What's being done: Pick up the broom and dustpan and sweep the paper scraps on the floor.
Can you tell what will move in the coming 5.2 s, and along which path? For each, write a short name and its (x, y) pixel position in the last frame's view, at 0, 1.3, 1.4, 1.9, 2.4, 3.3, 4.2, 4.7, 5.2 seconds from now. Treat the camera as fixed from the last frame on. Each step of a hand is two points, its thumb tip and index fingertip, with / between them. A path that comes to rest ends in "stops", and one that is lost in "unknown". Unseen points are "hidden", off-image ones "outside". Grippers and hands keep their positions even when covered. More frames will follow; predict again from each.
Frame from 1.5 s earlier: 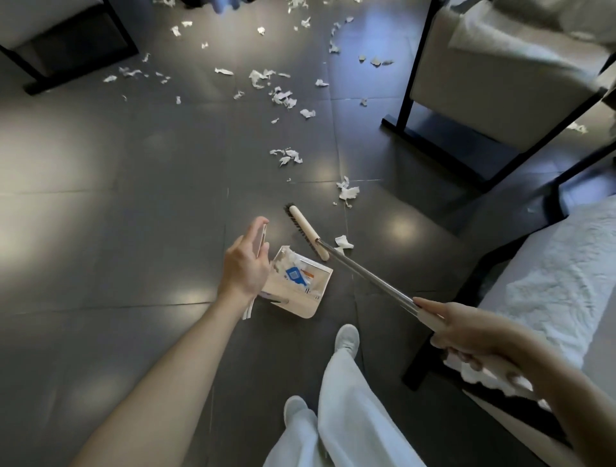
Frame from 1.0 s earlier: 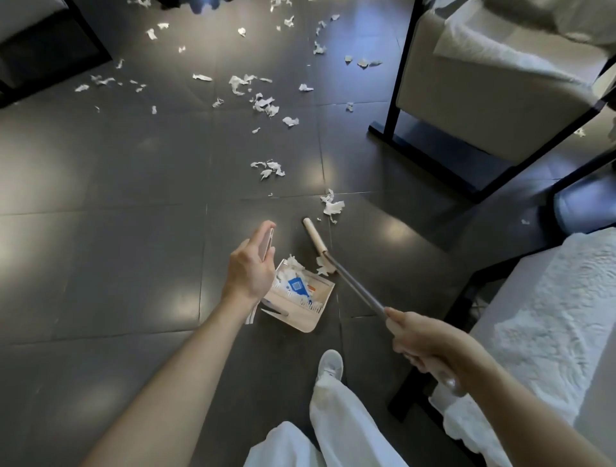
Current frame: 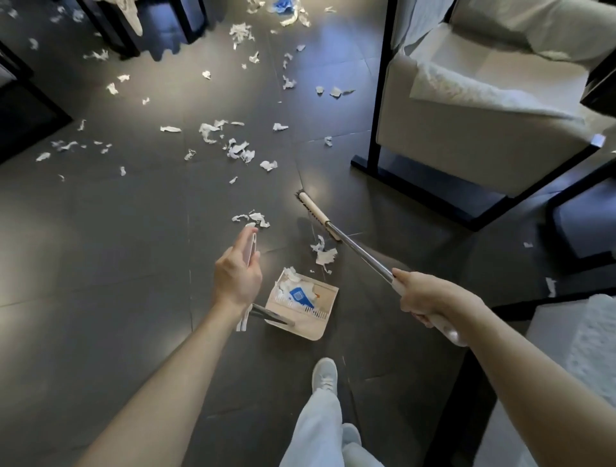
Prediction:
long-handled broom: (366, 256) (556, 245) (578, 245) (585, 229) outside outside (610, 213) (600, 197) outside
beige long-handled dustpan: (301, 305) (490, 198) (507, 200) (549, 177) (576, 170) outside (601, 163) (578, 146) outside
left hand: (254, 252)/(254, 227) (474, 161)/(509, 136) (496, 159)/(526, 136) (572, 145)/(602, 134) (596, 144)/outside outside outside (612, 117)/outside outside
right hand: (410, 298)/(392, 265) (581, 308)/(580, 287) (600, 309)/(601, 290) (587, 270)/(602, 271) outside outside (614, 239)/outside (580, 212)/(594, 230) outside

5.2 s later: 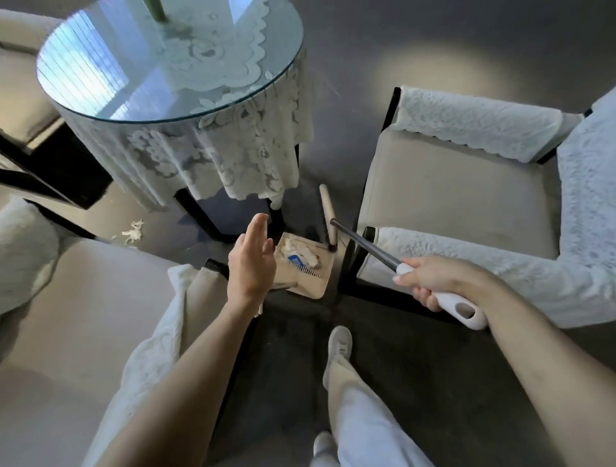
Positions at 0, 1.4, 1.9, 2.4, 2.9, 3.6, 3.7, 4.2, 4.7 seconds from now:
long-handled broom: (371, 248) (371, 13) outside outside outside outside outside outside outside
beige long-handled dustpan: (303, 266) (344, 16) outside outside outside outside outside outside outside
left hand: (264, 243)/(263, 217) (329, 2)/outside outside outside outside outside outside outside outside
right hand: (395, 281)/(390, 266) (383, 17)/(387, 19) outside outside outside outside outside outside outside

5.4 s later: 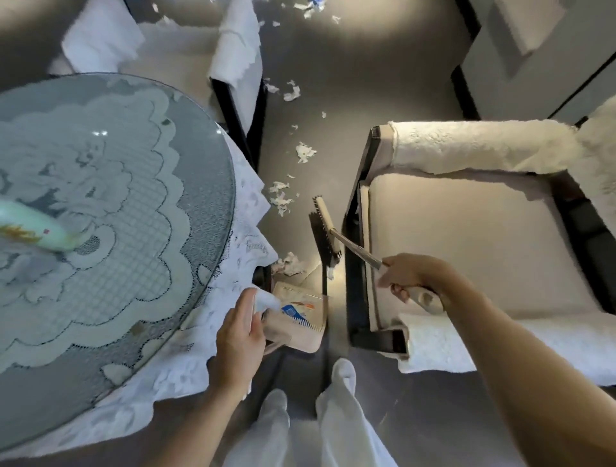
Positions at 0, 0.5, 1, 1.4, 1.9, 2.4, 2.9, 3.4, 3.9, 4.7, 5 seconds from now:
long-handled broom: (360, 251) (335, 257) (357, 249) (354, 281) (335, 264) (334, 347) (353, 408) (341, 411) outside outside outside
beige long-handled dustpan: (296, 318) (314, 302) (308, 317) (301, 332) (303, 336) (295, 370) (285, 462) (301, 443) outside outside outside
clump of white paper scraps: (288, 265) (301, 251) (302, 273) (302, 273) (286, 290) (275, 340) hidden hidden hidden hidden hidden
left hand: (255, 314)/(262, 292) (270, 307)/(275, 281) (266, 316)/(265, 291) (267, 327)/(266, 301) (263, 336)/(258, 309) (254, 338)/(256, 314) (236, 423)/(233, 396) (251, 394)/(253, 368) outside outside outside
right hand: (377, 283)/(383, 284) (356, 282)/(354, 272) (388, 276)/(390, 275) (369, 308)/(378, 312) (355, 284)/(365, 286) (361, 379)/(364, 375) (403, 452)/(386, 407) (371, 452)/(367, 431) outside outside outside

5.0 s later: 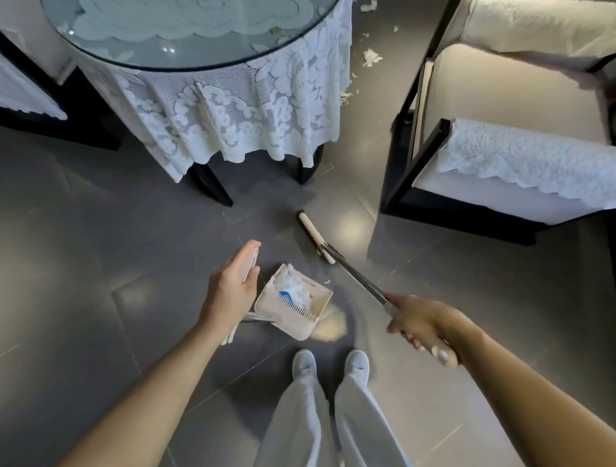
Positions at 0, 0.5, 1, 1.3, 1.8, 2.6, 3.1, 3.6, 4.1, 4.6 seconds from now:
long-handled broom: (361, 279) (354, 309) (409, 218) (454, 110) (454, 3) (423, 3) outside (428, 0) (431, 7) outside
beige long-handled dustpan: (294, 303) (288, 307) (329, 228) (378, 143) (407, 36) (395, 5) (395, 7) (396, 9) (402, 6) outside
left hand: (250, 270)/(253, 246) (246, 267)/(250, 244) (289, 196)/(295, 167) (342, 111)/(347, 85) (381, 17)/outside outside outside outside outside outside
right hand: (389, 329)/(377, 293) (403, 365)/(381, 320) (450, 260)/(436, 235) (478, 144)/(465, 130) (469, 22)/(465, 32) (436, 15)/(433, 21) outside/(416, 5) (455, 0)/(444, 11) (448, 17)/(439, 24) outside

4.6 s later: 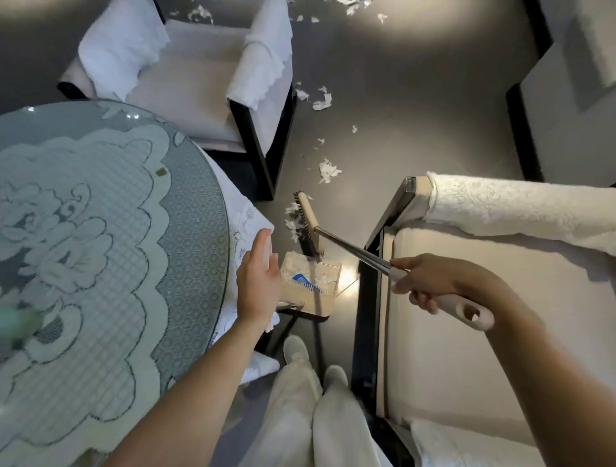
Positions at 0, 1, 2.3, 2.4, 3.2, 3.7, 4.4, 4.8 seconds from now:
long-handled broom: (358, 253) (334, 169) (351, 152) (358, 145) (420, 125) (387, 116) (428, 119) (390, 111)
beige long-handled dustpan: (309, 285) (305, 184) (309, 152) (312, 147) (352, 124) (335, 124) (339, 120) (337, 119)
cluster of shredded paper: (294, 220) (296, 167) hidden hidden hidden hidden hidden hidden
left hand: (272, 256)/(271, 232) (260, 171)/(258, 152) (285, 120)/(287, 103) (290, 117)/(293, 98) (338, 93)/(345, 76) (323, 94)/(328, 76) (322, 89)/(326, 71) (319, 89)/(322, 72)
right hand: (395, 290)/(384, 266) (366, 186)/(350, 180) (391, 171)/(371, 163) (394, 168)/(378, 155) (436, 144)/(425, 141) (413, 132)/(403, 126) (445, 137)/(438, 130) (417, 128)/(407, 120)

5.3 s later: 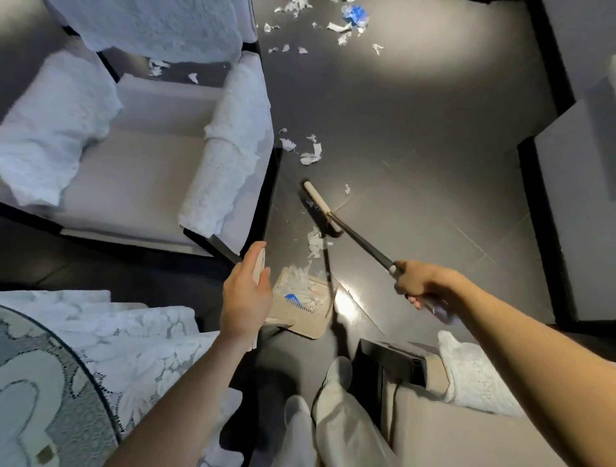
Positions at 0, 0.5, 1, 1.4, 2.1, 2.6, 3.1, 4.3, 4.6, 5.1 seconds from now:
long-handled broom: (366, 245) (372, 278) (367, 208) (323, 182) (372, 164) (391, 135) (345, 204) outside outside outside
beige long-handled dustpan: (301, 303) (306, 281) (289, 253) (270, 222) (299, 167) (309, 153) (294, 187) outside outside outside
left hand: (264, 267)/(264, 245) (274, 228)/(273, 206) (253, 216)/(250, 193) (234, 190)/(232, 167) (269, 138)/(271, 116) (270, 130)/(275, 113) (269, 151)/(272, 131) outside outside outside
right hand: (403, 286)/(393, 276) (430, 308)/(426, 319) (422, 245)/(411, 244) (366, 208)/(352, 211) (436, 190)/(412, 187) (435, 155)/(420, 161) (398, 231)/(377, 229) outside outside outside

